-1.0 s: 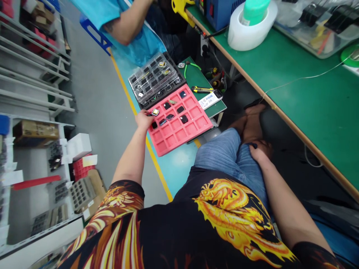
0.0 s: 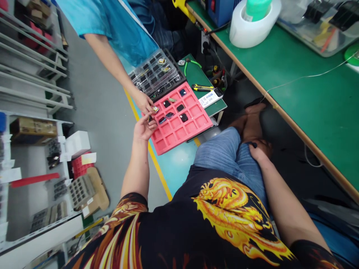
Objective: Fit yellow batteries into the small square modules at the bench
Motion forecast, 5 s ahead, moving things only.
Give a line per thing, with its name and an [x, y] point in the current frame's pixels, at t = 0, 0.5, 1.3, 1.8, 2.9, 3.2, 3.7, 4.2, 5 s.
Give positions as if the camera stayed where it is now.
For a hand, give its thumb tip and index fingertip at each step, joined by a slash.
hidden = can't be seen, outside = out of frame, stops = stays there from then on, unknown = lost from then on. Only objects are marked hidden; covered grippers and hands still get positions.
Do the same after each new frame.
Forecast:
small black square module with yellow battery: [150, 119] [170, 121] [175, 124] [175, 125] [173, 126] stops
left hand: [151, 115]/[151, 114] [168, 113]/[173, 118] [175, 112]/[179, 122] [175, 113]/[179, 122] [173, 120]/[176, 123] stops

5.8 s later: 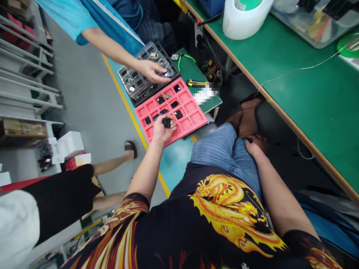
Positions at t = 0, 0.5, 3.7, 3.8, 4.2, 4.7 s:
small black square module with yellow battery: [167, 123] [167, 123] [241, 151] [240, 153] stops
left hand: [167, 115]/[169, 118] [167, 116]/[170, 119] [243, 156]/[241, 150] [244, 158]/[241, 152] [242, 161]/[241, 155] [246, 162]/[243, 153]

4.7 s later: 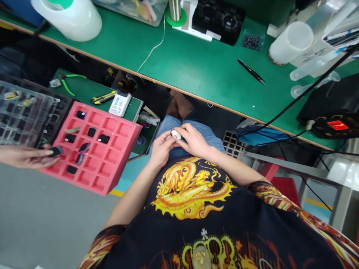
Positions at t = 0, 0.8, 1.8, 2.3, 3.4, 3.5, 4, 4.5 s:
small black square module with yellow battery: [175, 134] [175, 136] [176, 153] [178, 143] [183, 129] [186, 128] [189, 125] [189, 124]
thin white cable with plug: hidden hidden hidden hidden [205, 108] [198, 114] [196, 117] [196, 117]
left hand: [179, 137]/[177, 131] [178, 139]/[179, 132] [174, 149]/[179, 151] [177, 144]/[180, 144] [185, 130]/[181, 126] [188, 130]/[184, 126] [192, 127]/[189, 123] [192, 126]/[187, 124]
right hand: [177, 140]/[173, 130] [177, 139]/[176, 131] [177, 153]/[174, 151] [186, 137]/[182, 132] [204, 112]/[201, 112] [200, 116]/[197, 117] [194, 123]/[191, 124] [195, 123]/[191, 121]

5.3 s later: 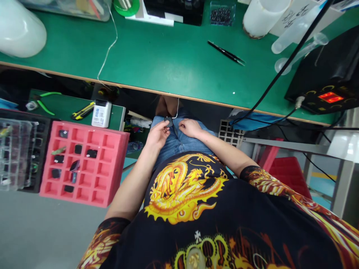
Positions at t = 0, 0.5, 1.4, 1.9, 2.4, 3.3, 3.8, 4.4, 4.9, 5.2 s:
right hand: [180, 127]/[179, 128] [180, 127]/[178, 128] [171, 125]/[175, 128] [173, 124]/[176, 129] [174, 124]/[177, 128] [173, 125]/[177, 130] [172, 125]/[176, 130] [177, 117]/[177, 121] stops

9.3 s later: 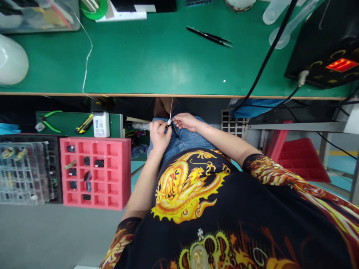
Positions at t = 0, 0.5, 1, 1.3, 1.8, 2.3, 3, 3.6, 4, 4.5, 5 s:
thin white cable with plug: [171, 116] [172, 115] [173, 114] [175, 115] [176, 114] [177, 113] [176, 113] [177, 113] [178, 116] [177, 112] [177, 111]
left hand: [172, 127]/[170, 124] [164, 121]/[161, 123] [166, 121]/[163, 122] [168, 122]/[165, 123] [170, 123]/[167, 124] [171, 124]/[169, 124] [171, 122]/[168, 123] [173, 123]/[170, 124] [171, 125]/[169, 127] [171, 123]/[171, 124] [172, 122]/[171, 123]
right hand: [172, 118]/[173, 120] [173, 118]/[173, 120] [170, 120]/[172, 123] [168, 123]/[172, 125] [169, 125]/[174, 127] [170, 124]/[175, 127] [169, 123]/[173, 125] [172, 123]/[174, 123] [170, 127]/[175, 127] [171, 123]/[175, 122] [171, 122]/[175, 122]

